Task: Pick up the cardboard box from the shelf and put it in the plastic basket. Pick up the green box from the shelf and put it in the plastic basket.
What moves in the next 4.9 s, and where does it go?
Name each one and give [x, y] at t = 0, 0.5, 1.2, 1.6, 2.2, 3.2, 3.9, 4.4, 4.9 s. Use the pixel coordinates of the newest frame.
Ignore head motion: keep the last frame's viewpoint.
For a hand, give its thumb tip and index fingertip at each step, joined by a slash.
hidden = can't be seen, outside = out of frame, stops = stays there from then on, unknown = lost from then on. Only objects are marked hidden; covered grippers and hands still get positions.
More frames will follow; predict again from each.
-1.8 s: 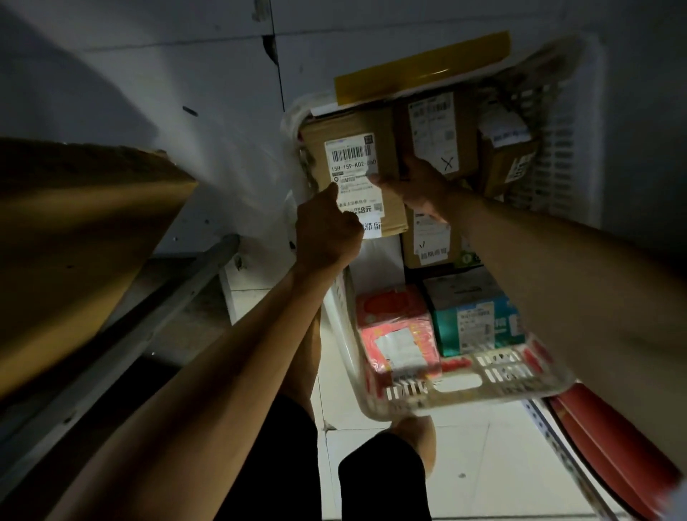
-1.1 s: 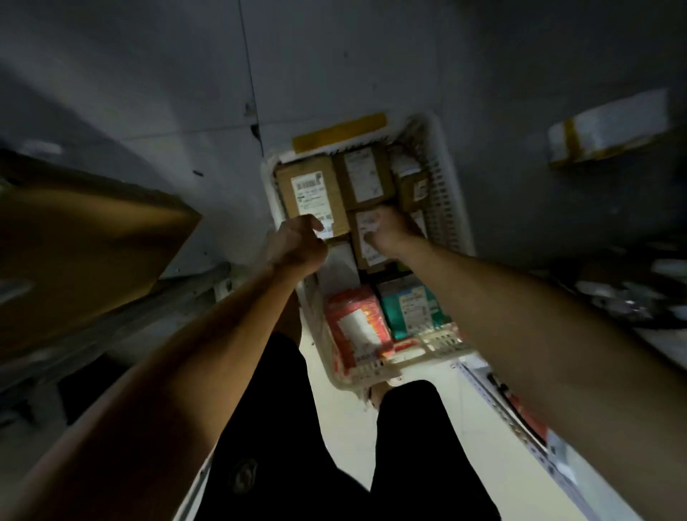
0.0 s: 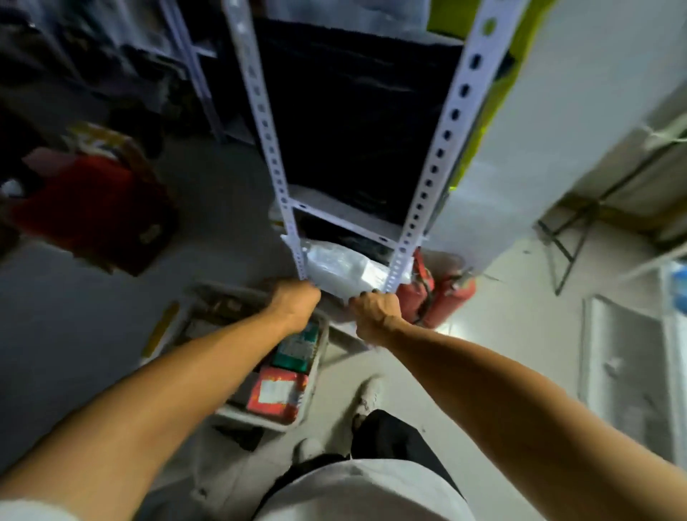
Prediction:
left hand: [302, 303]/[308, 297] [515, 284]/[512, 282] outside outside outside outside outside outside outside
right hand: [360, 317]/[356, 304] [587, 316]/[576, 307] outside outside outside outside outside outside outside

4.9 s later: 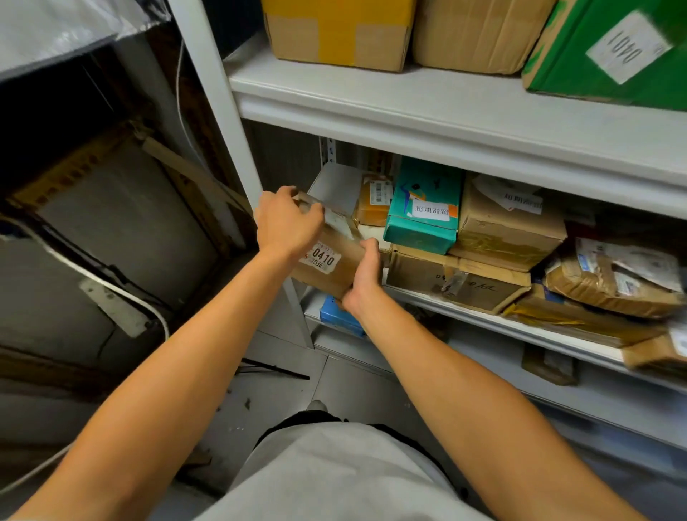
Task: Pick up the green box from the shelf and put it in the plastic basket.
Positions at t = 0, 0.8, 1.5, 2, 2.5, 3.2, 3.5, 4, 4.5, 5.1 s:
cardboard box labelled 0410: [325, 249] [308, 251] [297, 265] [273, 296] [266, 277] [330, 265] [329, 252] [306, 195] [308, 184] [312, 184]
left hand: [320, 202]/[296, 187] [285, 247]/[281, 228] [282, 269]/[288, 267] [275, 326]/[297, 332] [223, 274]/[264, 276] [267, 224]/[276, 204] [273, 212]/[275, 191] [274, 212]/[286, 209] [287, 205]/[280, 193] [304, 212]/[306, 208]
right hand: [358, 238]/[337, 250] [331, 273]/[343, 253] [303, 305]/[331, 242] [326, 271]/[351, 228] [315, 259]/[328, 236] [363, 271]/[327, 276] [357, 253]/[324, 260] [325, 181]/[350, 203] [326, 198]/[342, 218] [325, 191]/[329, 209]

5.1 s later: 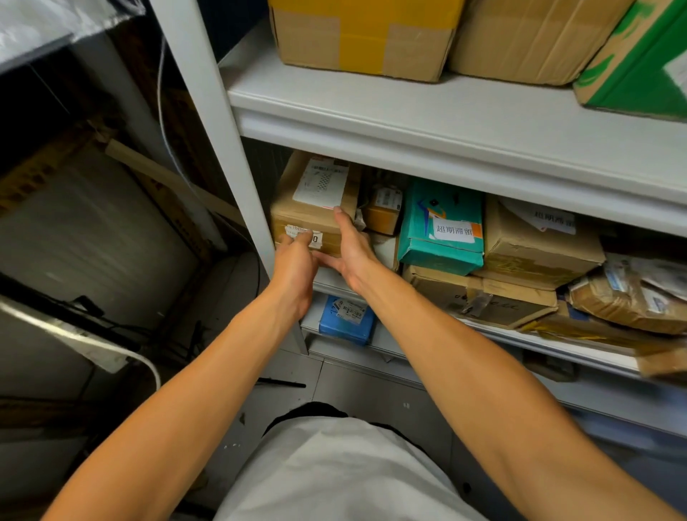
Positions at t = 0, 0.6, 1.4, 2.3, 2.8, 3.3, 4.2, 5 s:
cardboard box labelled 0410: [316, 200] [316, 214] [320, 224] [319, 241] stops
small orange-taped box: [383, 207] [383, 207] [383, 207] hidden hidden [389, 173] [361, 282] [343, 308]
left hand: [311, 236]/[310, 228] [322, 254]/[323, 252] [319, 245]/[323, 249] [404, 198]/[394, 188] [421, 184]/[401, 169] [406, 173]/[388, 152] [322, 274]/[330, 276] [334, 332]/[322, 290]
right hand: [332, 210]/[334, 227] [338, 246]/[335, 250] [346, 252]/[343, 246] [343, 281]/[336, 270] [355, 297]/[347, 289] [364, 314]/[355, 305] [364, 298]/[370, 279] [363, 286]/[353, 276]

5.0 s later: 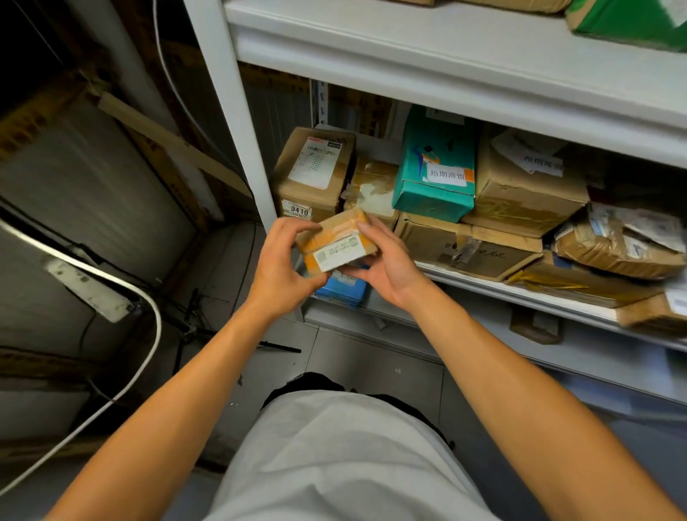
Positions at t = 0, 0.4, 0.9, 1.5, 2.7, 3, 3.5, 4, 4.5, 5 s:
small orange-taped box: [337, 243] [321, 164] [330, 152] [322, 158] stops
small taped cardboard box with blue-and-white label: [374, 190] [374, 190] [374, 190] [377, 204] [376, 268] [354, 277] [337, 277] [351, 283] [369, 228] [362, 246]
left hand: [329, 270]/[317, 228] [336, 186]/[316, 172] [351, 189]/[325, 148] [370, 229]/[389, 170] [361, 253]/[362, 262] [346, 267]/[341, 269] [313, 273]/[327, 259] [300, 287]/[312, 283] [346, 266]/[333, 220] [336, 274]/[346, 244]
right hand: [357, 225]/[348, 217] [348, 260]/[345, 261] [353, 267]/[349, 267] [364, 290]/[360, 287] [368, 305]/[398, 264] [354, 334]/[349, 292] [347, 315]/[359, 272] [373, 312]/[373, 264] [378, 248]/[365, 250] [363, 268]/[369, 278]

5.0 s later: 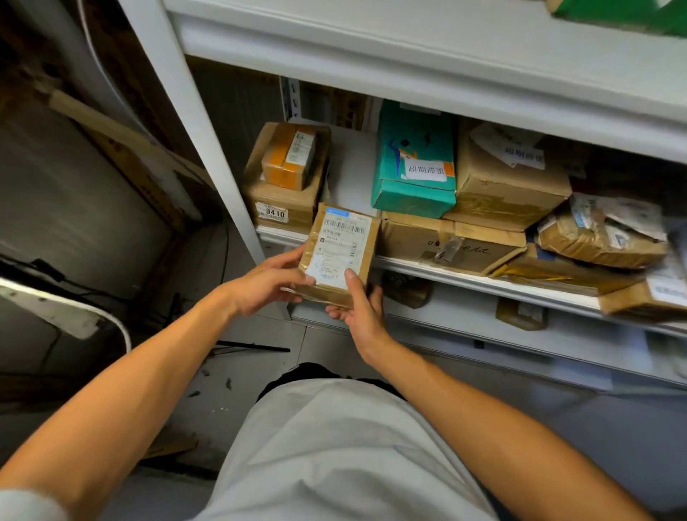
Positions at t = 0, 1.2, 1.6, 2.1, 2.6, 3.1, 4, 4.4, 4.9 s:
small taped cardboard box with blue-and-white label: [338, 255] [368, 188] [368, 188] [368, 188] [368, 188] [368, 188] hidden hidden hidden
long teal-green box: [415, 160] [415, 160] [409, 168] [378, 176] [371, 225] [389, 282] outside outside outside
left hand: [314, 282]/[325, 247] [380, 170]/[370, 171] [375, 185]/[372, 168] [347, 217]/[356, 186] [330, 285]/[327, 212] [336, 368]/[362, 294] [623, 480]/[632, 392] outside outside
right hand: [343, 272]/[352, 280] [375, 245]/[368, 236] [398, 224]/[397, 229] [387, 236]/[403, 245] [368, 327]/[419, 222] [367, 368]/[396, 301] [647, 501]/outside outside outside

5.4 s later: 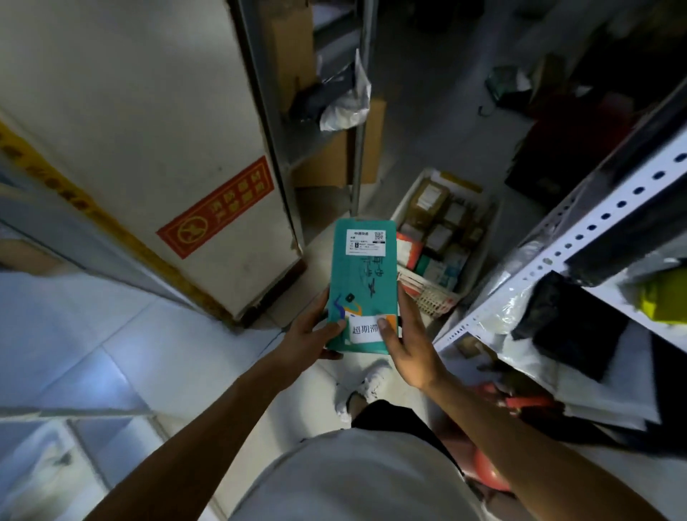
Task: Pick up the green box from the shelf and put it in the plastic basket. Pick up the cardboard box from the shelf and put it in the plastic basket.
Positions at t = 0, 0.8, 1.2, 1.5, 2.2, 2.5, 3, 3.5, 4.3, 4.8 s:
long teal-green box: [364, 285] [426, 198] [446, 175] [460, 204] [462, 243] [462, 243] [469, 221] [469, 221] hidden hidden
left hand: [342, 322]/[339, 290] [407, 211]/[404, 189] [433, 177]/[431, 168] [442, 212]/[450, 200] [448, 249]/[454, 245] [449, 248]/[452, 248] [459, 189]/[465, 191] [479, 179]/[481, 185] [470, 391]/[463, 412] outside
right hand: [380, 312]/[394, 275] [427, 212]/[451, 196] [434, 182]/[464, 185] [430, 206]/[469, 210] [439, 256]/[465, 251] [443, 256]/[462, 253] [480, 209]/[482, 211] [479, 196]/[493, 205] [358, 440]/[370, 452] outside

